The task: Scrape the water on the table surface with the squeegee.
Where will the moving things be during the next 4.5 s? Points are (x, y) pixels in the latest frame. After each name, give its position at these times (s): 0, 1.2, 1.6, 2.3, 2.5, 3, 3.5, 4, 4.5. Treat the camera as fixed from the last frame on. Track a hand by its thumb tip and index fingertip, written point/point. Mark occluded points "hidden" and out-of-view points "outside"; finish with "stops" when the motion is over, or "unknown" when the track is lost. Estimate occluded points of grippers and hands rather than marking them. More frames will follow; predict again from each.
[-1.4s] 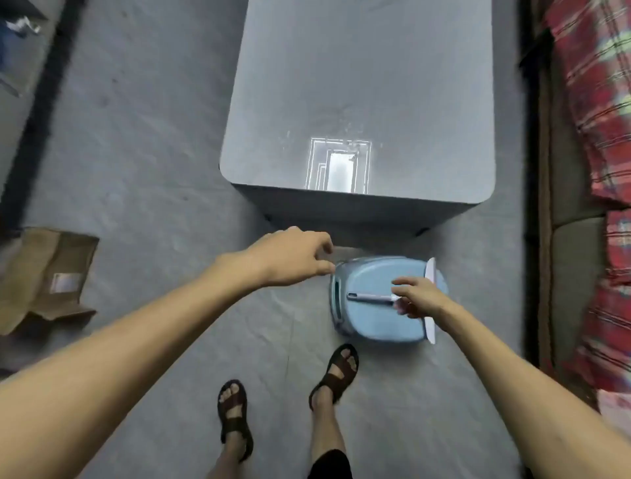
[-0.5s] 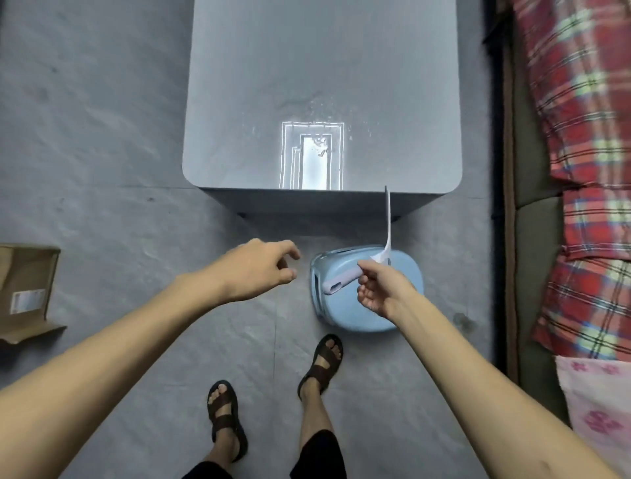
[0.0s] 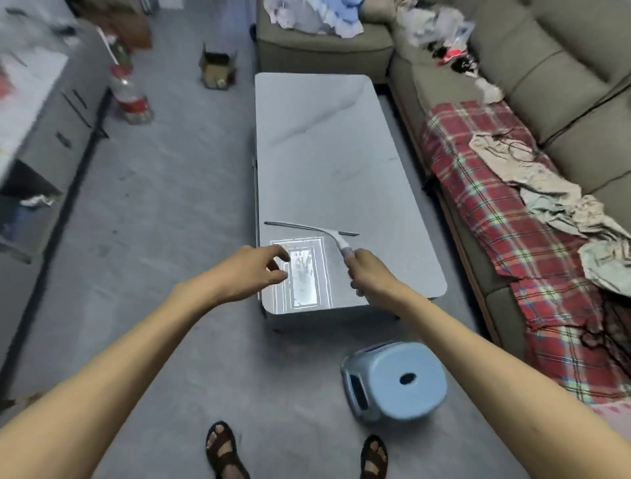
white squeegee: (334, 236) (229, 41) (265, 8) (336, 40) (347, 61) (360, 68) (346, 81) (356, 82) (362, 68)
left hand: (286, 273)/(291, 262) (181, 24)/(195, 31) outside (301, 26)/(306, 29) (311, 54)/(314, 57) (311, 77)/(316, 80) (312, 77)/(318, 81) (310, 80)/(315, 85) (309, 72)/(312, 71)
right hand: (348, 248)/(349, 269) (233, 46)/(238, 55) (264, 7)/(267, 18) (334, 37)/(332, 46) (345, 57)/(346, 64) (355, 72)/(358, 72) (343, 80)/(350, 79) (349, 83)/(356, 83) (356, 70)/(358, 73)

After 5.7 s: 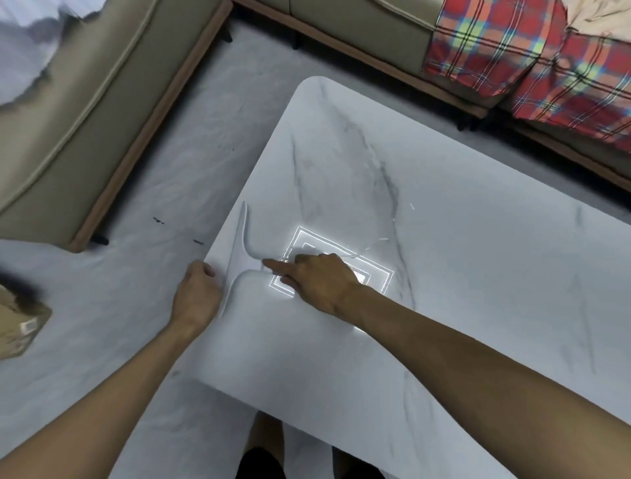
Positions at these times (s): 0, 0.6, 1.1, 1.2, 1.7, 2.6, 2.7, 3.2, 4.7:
white squeegee: (248, 264) (339, 284) (276, 257) (335, 262) (203, 318) (215, 362) (172, 374) (314, 378) (353, 288)
left hand: (213, 291)/(212, 279) (210, 316)/(209, 306) (187, 335)/(194, 319) (191, 336)/(198, 321) (152, 334)/(159, 321) (152, 348)/(160, 333) (145, 353)/(152, 338) (179, 366)/(187, 355) (224, 315)/(226, 304)
right hand: (285, 275)/(268, 259) (371, 303)/(353, 281) (320, 277)/(302, 255) (375, 294)/(368, 272) (246, 336)/(230, 315) (258, 375)/(238, 355) (220, 381)/(199, 364) (382, 406)/(352, 382) (399, 310)/(383, 290)

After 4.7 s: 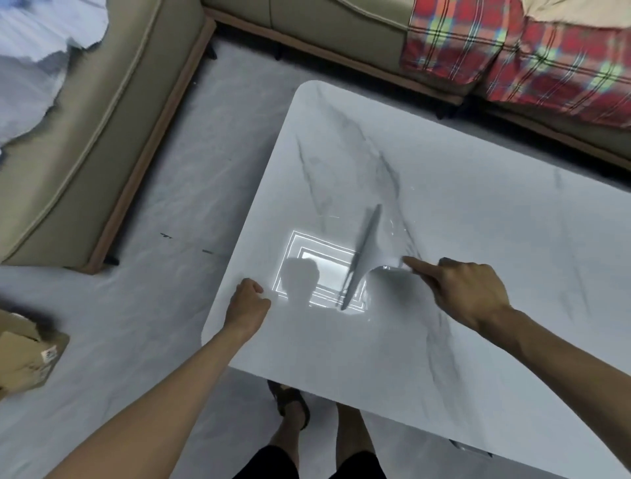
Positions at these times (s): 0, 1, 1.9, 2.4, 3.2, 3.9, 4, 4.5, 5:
white squeegee: (378, 259) (434, 175) (478, 208) (498, 157) (432, 157) (506, 271) (463, 279) (366, 318) (492, 326)
left hand: (261, 302)/(261, 292) (335, 246)/(331, 244) (353, 231)/(347, 223) (349, 250)/(352, 248) (351, 291)/(342, 282) (352, 311)/(349, 308) (339, 315)/(336, 311) (319, 342)/(317, 333) (344, 349)/(345, 344)
right hand: (422, 271)/(404, 257) (476, 190)/(460, 178) (512, 223)/(500, 207) (513, 183)/(509, 170) (452, 183)/(443, 163) (541, 293)/(519, 273) (506, 294)/(485, 274) (411, 323)/(388, 307) (544, 352)/(522, 327)

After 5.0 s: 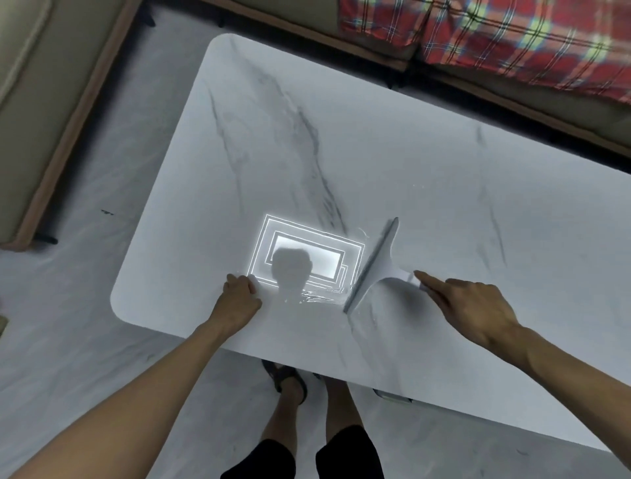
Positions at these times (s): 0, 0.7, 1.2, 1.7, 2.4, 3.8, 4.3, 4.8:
white squeegee: (387, 269) (294, 314) (376, 331) (222, 328) (376, 323) (473, 335) (380, 384) (503, 350)
left hand: (252, 302)/(251, 297) (246, 343)/(248, 331) (276, 348)/(276, 338) (205, 348)/(197, 338) (270, 344)/(271, 330) (349, 372)/(348, 356) (349, 392)/(344, 375) (392, 393)/(384, 372)
right hand: (429, 287)/(415, 268) (356, 319)/(325, 304) (428, 341)/(406, 323) (267, 308)/(242, 305) (425, 342)/(408, 322) (524, 357)/(503, 336) (436, 377)/(404, 367) (555, 362)/(533, 346)

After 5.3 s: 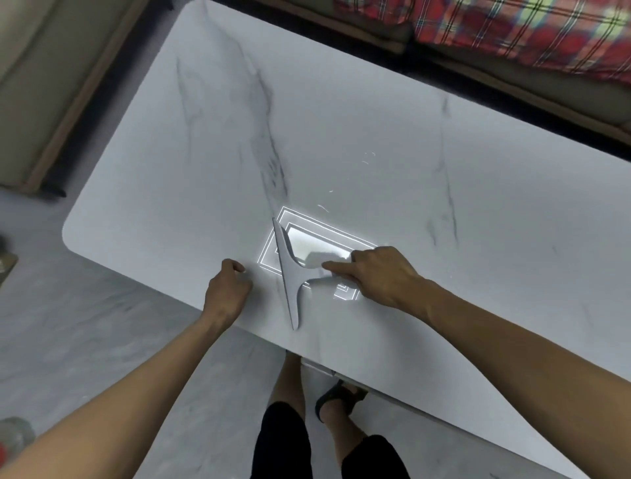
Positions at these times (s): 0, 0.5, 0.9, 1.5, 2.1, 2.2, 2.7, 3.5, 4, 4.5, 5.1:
white squeegee: (301, 274) (384, 203) (412, 103) (442, 165) (376, 104) (381, 128) (470, 114) (535, 112) (507, 175) (462, 130) (515, 252)
left hand: (245, 280)/(243, 268) (285, 217)/(283, 210) (311, 219)/(315, 209) (319, 208)/(321, 198) (332, 202)/(330, 193) (334, 200)/(330, 189) (358, 220)/(359, 211) (369, 211)/(361, 202) (367, 220)/(363, 209) (352, 258)/(350, 244) (351, 286)/(356, 281)
right hand: (348, 267)/(322, 257) (432, 215)/(416, 201) (439, 122)/(436, 115) (476, 187)/(463, 173) (401, 128)/(393, 111) (417, 157)/(406, 138) (502, 140)/(497, 125) (545, 134)/(534, 145) (510, 203)/(509, 200) (476, 154)/(469, 159) (550, 281)/(539, 271)

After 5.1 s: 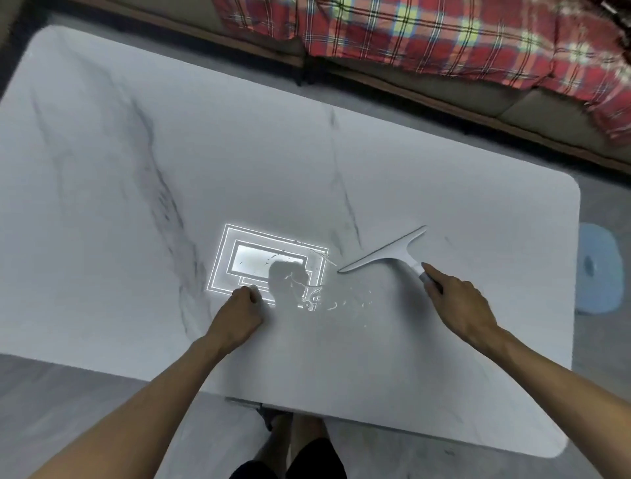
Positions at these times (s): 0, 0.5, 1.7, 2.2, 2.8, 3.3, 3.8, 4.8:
white squeegee: (398, 252) (369, 288) (366, 295) (366, 329) (315, 380) (436, 384) (362, 407) (331, 366)
left hand: (253, 312)/(257, 306) (243, 328)/(236, 350) (265, 349)/(259, 327) (262, 348)/(259, 336) (264, 405)/(258, 380) (321, 424)/(314, 403) (309, 424)/(300, 405) (297, 404)/(291, 389)
right hand: (426, 275)/(421, 265) (398, 315)/(389, 296) (413, 316)/(399, 300) (410, 350)/(397, 326) (357, 385)/(340, 365) (482, 403)/(459, 376) (406, 411)/(388, 393) (371, 368)/(356, 350)

